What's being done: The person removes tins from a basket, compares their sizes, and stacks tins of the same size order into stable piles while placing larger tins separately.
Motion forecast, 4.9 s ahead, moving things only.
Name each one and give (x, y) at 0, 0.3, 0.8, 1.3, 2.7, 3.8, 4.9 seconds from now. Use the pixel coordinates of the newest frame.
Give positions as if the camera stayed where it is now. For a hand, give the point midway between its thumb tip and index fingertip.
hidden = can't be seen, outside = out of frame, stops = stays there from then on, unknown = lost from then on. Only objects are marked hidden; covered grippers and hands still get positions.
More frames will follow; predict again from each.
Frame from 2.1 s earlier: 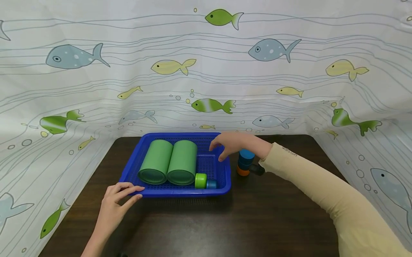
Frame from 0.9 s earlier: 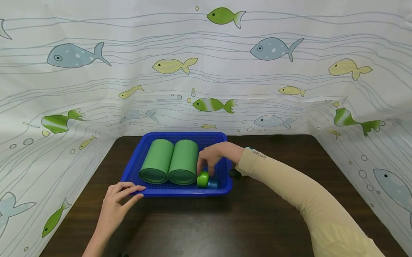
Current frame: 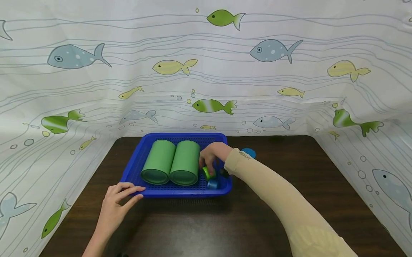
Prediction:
small lime green tin: (208, 172) (208, 173) (208, 168) (208, 159) (246, 146) (249, 149) (249, 149)
right hand: (202, 173) (203, 174) (203, 169) (204, 161) (241, 147) (245, 151) (245, 151)

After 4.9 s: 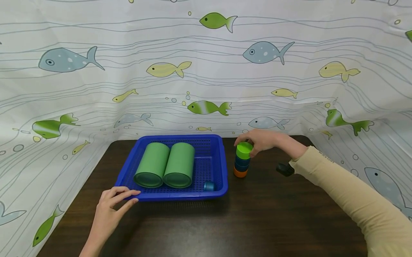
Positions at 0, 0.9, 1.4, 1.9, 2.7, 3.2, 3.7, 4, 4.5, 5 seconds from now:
small blue tin: (209, 186) (209, 186) (209, 186) (209, 186) (209, 186) (209, 186) (205, 187) (205, 187) (207, 183) (207, 173)
right hand: (240, 152) (240, 152) (234, 149) (218, 152) (196, 174) (198, 186) (202, 194) (203, 194) (204, 188) (203, 178)

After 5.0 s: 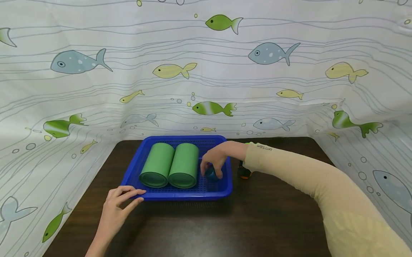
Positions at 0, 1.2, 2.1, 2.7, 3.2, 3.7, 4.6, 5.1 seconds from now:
small blue tin: (212, 173) (236, 140) (250, 141) stops
right hand: (208, 178) (231, 145) (244, 145) (245, 146) (244, 147) (242, 145) (195, 154) (181, 166)

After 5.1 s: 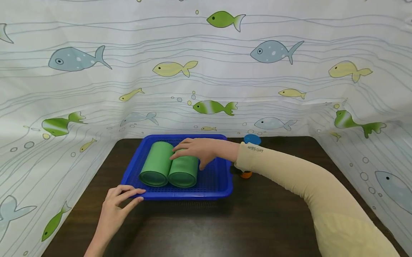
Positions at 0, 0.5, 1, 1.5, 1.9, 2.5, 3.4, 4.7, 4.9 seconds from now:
large green can: (184, 167) (185, 166) (185, 165) (188, 166) (191, 166) (191, 165) (191, 151) (284, 113) (290, 125)
right hand: (181, 166) (176, 175) (178, 179) (181, 180) (181, 181) (181, 179) (186, 142) (290, 102) (295, 114)

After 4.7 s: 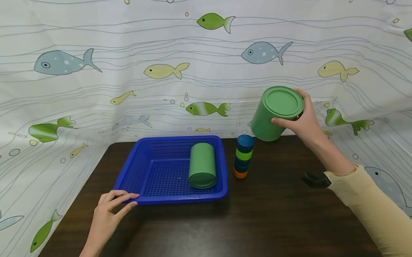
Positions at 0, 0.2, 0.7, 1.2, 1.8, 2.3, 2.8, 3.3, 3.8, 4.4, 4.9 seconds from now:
large green can: (276, 113) (281, 124) (278, 147) (275, 159) (272, 167) (270, 169) (270, 162) stops
large green can: (202, 165) (202, 165) (202, 165) (202, 165) (202, 165) (202, 165) (202, 165) (202, 165) (202, 165) (184, 166) (182, 165)
right hand: (281, 102) (286, 114) (282, 137) (278, 149) (276, 157) (276, 159) (269, 139) (219, 129) (187, 164) (172, 181) (167, 181)

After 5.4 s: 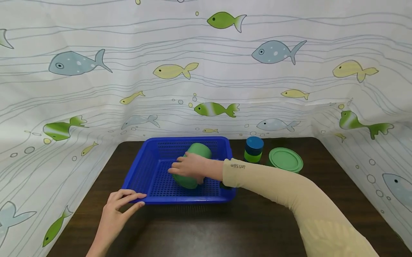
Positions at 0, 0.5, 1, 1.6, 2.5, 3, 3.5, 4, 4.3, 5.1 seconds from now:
large green can: (192, 166) (190, 166) (188, 167) (194, 163) (205, 162) (216, 152) (240, 129) (290, 121) (318, 124) (327, 152)
right hand: (180, 179) (178, 166) (180, 161) (186, 154) (201, 150) (213, 134) (240, 109) (294, 103) (323, 108) (329, 138)

